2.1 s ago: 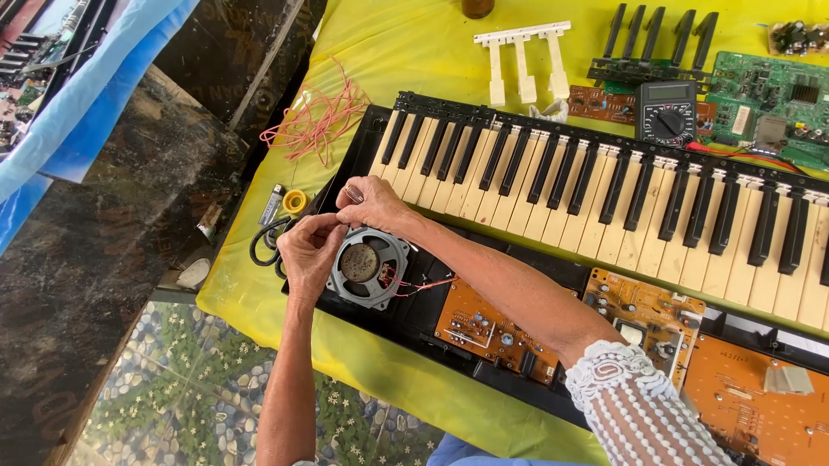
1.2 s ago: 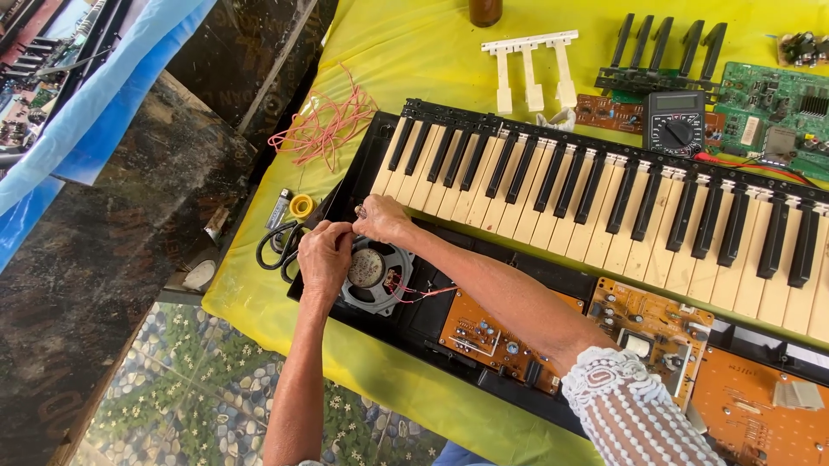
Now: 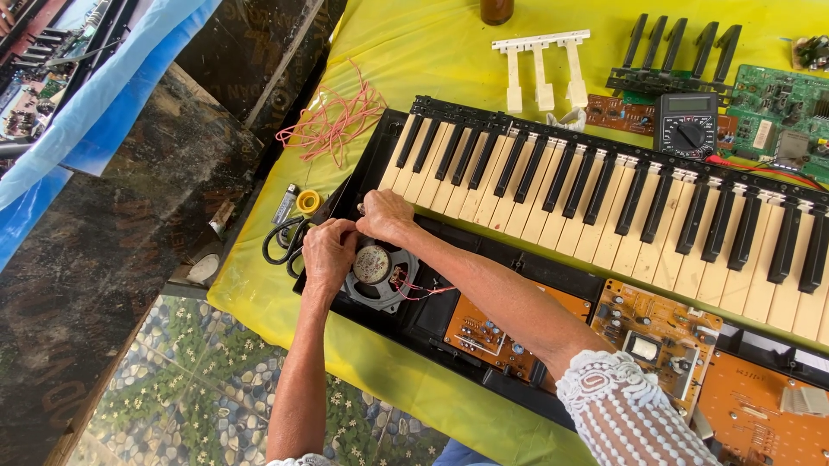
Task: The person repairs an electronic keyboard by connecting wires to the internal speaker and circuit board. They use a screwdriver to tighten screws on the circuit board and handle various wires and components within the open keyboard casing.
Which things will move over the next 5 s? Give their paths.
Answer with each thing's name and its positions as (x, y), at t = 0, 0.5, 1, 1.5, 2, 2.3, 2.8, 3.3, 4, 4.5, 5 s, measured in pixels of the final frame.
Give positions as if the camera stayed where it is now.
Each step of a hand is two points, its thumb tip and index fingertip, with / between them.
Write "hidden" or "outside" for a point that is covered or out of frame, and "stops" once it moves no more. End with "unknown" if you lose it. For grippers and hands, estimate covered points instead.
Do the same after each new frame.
clear-handled tester screwdriver: (363, 208) (361, 208) (359, 211) (359, 212) (364, 210) (366, 210) (369, 209) (371, 211) (370, 210) (342, 202) (352, 213)
right hand: (365, 225)/(370, 221) (365, 223)/(371, 220) (363, 225)/(369, 222) (363, 225)/(369, 222) (370, 225)/(371, 224) (370, 224)/(372, 225) (370, 222)/(371, 222) (371, 222)/(372, 223) (372, 222)/(370, 226) (332, 208)/(345, 201) (339, 223)/(344, 217)

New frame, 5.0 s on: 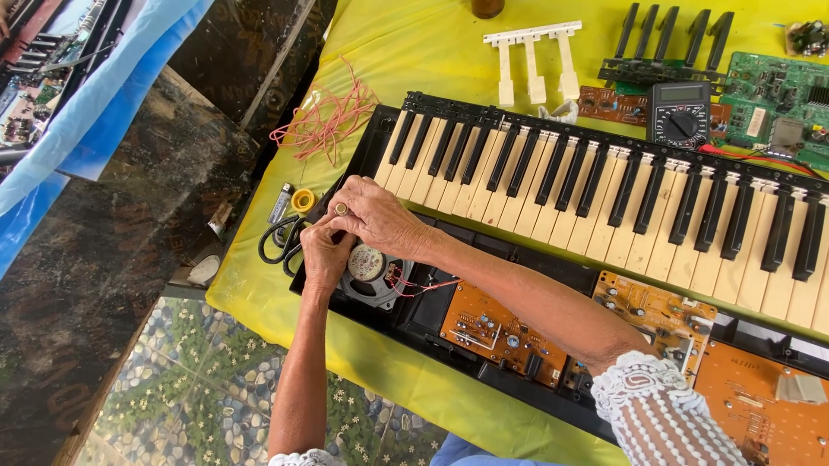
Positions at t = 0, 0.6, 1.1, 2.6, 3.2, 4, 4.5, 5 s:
clear-handled tester screwdriver: (342, 211) (344, 212) (331, 212) (332, 201) hidden hidden hidden (357, 188)
left hand: (362, 227)/(356, 228) (360, 228)/(353, 233) (361, 225)/(357, 228) (358, 230)/(357, 229) (359, 227)/(357, 229) (361, 227)/(357, 230) (351, 220)/(353, 214) (365, 216)/(348, 189)
right hand: (329, 221)/(334, 215) (333, 222)/(343, 215) (328, 215)/(328, 208) (331, 208)/(332, 192) (327, 217)/(324, 210) (321, 211)/(328, 196) (333, 214)/(337, 196) (337, 201)/(354, 180)

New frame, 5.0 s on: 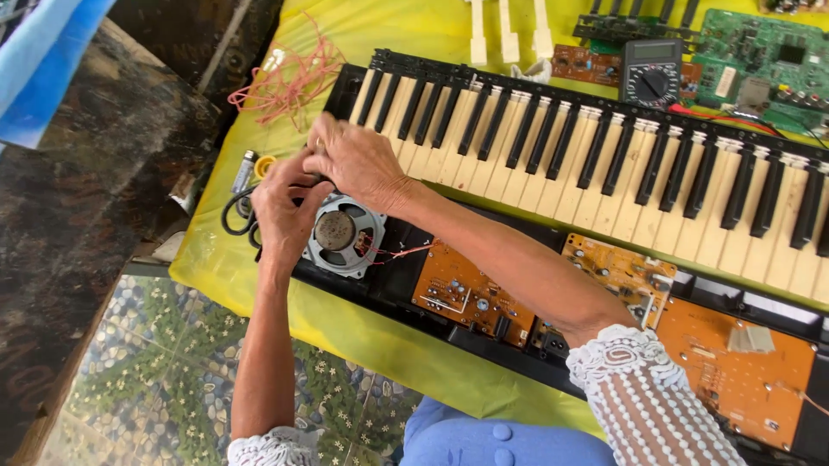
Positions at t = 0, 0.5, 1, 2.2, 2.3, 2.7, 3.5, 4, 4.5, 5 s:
clear-handled tester screwdriver: (320, 150) (544, 159) (571, 206) (498, 192) (495, 194) (490, 197) (409, 184) (382, 201) (335, 222) (335, 214)
left hand: (330, 181)/(310, 152) (408, 229)/(416, 232) (421, 241)/(417, 235) (423, 240)/(420, 236) (424, 244)/(421, 235) (422, 239)/(420, 236) (382, 176)/(388, 174) (320, 227)/(325, 225) (276, 259)/(273, 262) (259, 255)/(260, 246)
right hand: (298, 164)/(316, 142) (518, 146)/(536, 137) (550, 202)/(555, 187) (476, 195)/(474, 185) (475, 198)/(471, 191) (472, 200)/(469, 199) (402, 175)/(395, 172) (321, 226)/(326, 212) (276, 258)/(273, 252) (297, 256)/(297, 246)

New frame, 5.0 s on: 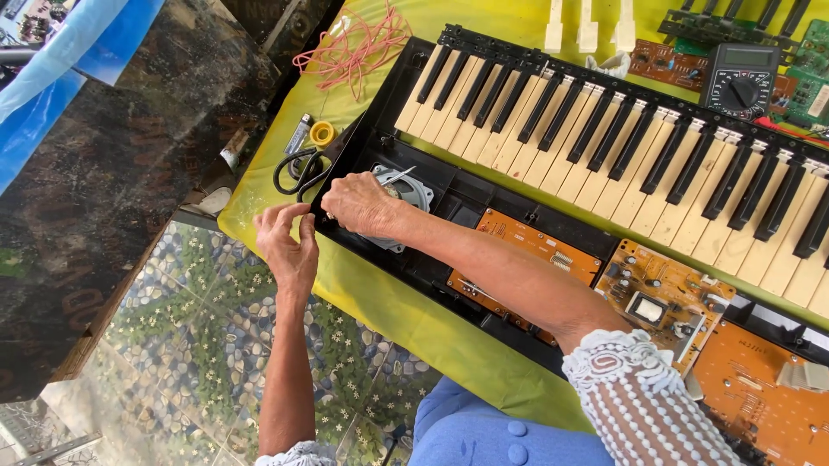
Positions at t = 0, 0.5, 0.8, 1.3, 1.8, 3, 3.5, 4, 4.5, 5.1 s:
clear-handled tester screwdriver: (382, 185) (374, 181) (372, 178) (370, 177) (369, 179) (370, 185) (372, 178) (369, 179) (370, 181) (364, 183)
left hand: (307, 213)/(310, 205) (317, 198)/(322, 193) (314, 180)/(320, 175) (318, 167)/(323, 164) stops
right hand: (339, 221)/(341, 211) (333, 204)/(340, 212) (333, 208)/(343, 220) (336, 216)/(340, 219) (332, 215)/(338, 215) (344, 217)/(347, 215) (343, 214)/(347, 214) (343, 213)/(344, 210) (348, 218)/(346, 216) (341, 212)/(342, 217)

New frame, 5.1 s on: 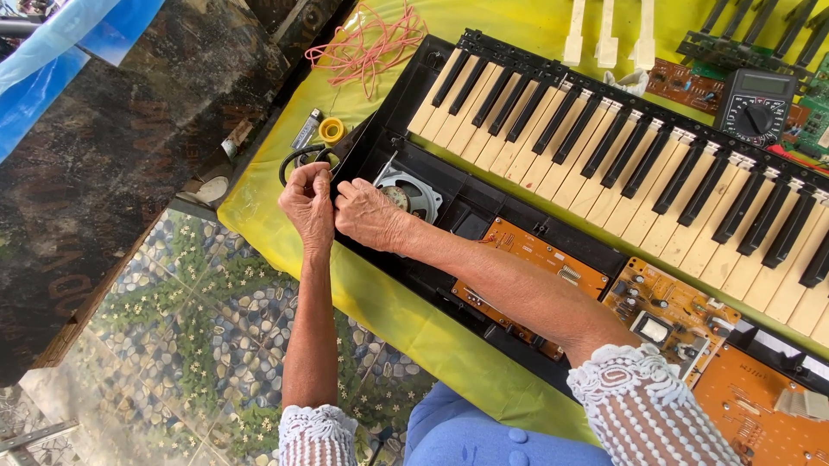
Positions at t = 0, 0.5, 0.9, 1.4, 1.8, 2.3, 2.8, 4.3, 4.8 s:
clear-handled tester screwdriver: (373, 185) (371, 186) (377, 184) (352, 178) (339, 195) (336, 202) (336, 204) hidden hidden
left hand: (324, 170)/(327, 166) (324, 169)/(329, 167) (325, 170)/(329, 166) (316, 165)/(322, 160) (338, 216)/(338, 215) (346, 225)/(346, 224) (346, 222)/(343, 225) (339, 213)/(337, 218) (336, 212)/(333, 219)
right hand: (348, 213)/(348, 218) (347, 211)/(354, 220) (348, 214)/(355, 217) (337, 160)/(351, 153) (322, 210)/(331, 200) (322, 214)/(331, 206) (324, 215)/(332, 207) (308, 216)/(311, 191) (312, 221)/(314, 207)

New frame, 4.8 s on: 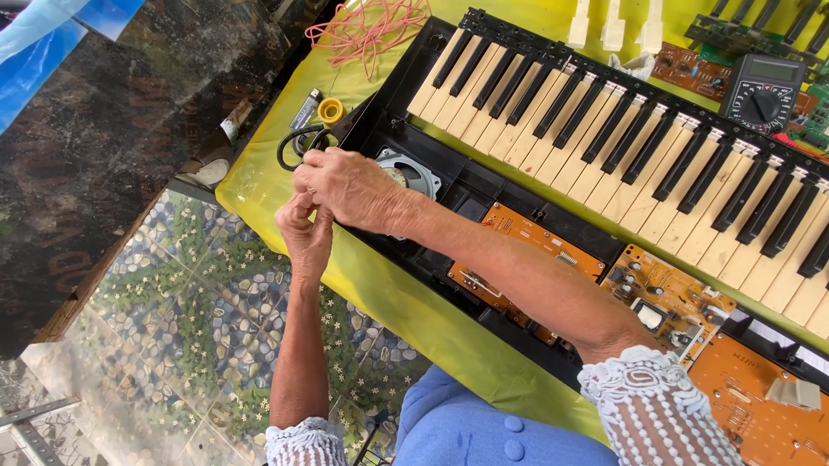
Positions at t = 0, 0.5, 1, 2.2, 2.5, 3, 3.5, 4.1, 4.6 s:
clear-handled tester screwdriver: hidden hidden (320, 184) (792, 258) (787, 284) (768, 365) (762, 389) (733, 391) (719, 393)
left hand: (331, 196)/(328, 203) (345, 189)/(327, 176) (346, 190)/(314, 169) (614, 381)/(624, 306) (614, 391)/(629, 319) (671, 397)/(667, 323) (683, 379)/(691, 348) (691, 392)/(695, 362) (684, 407)/(682, 370)
right hand: (307, 204)/(309, 190) (307, 198)/(318, 190) (312, 198)/(320, 182) outside outside/(816, 246) outside/(814, 346) outside outside/(816, 414) outside/(798, 401)

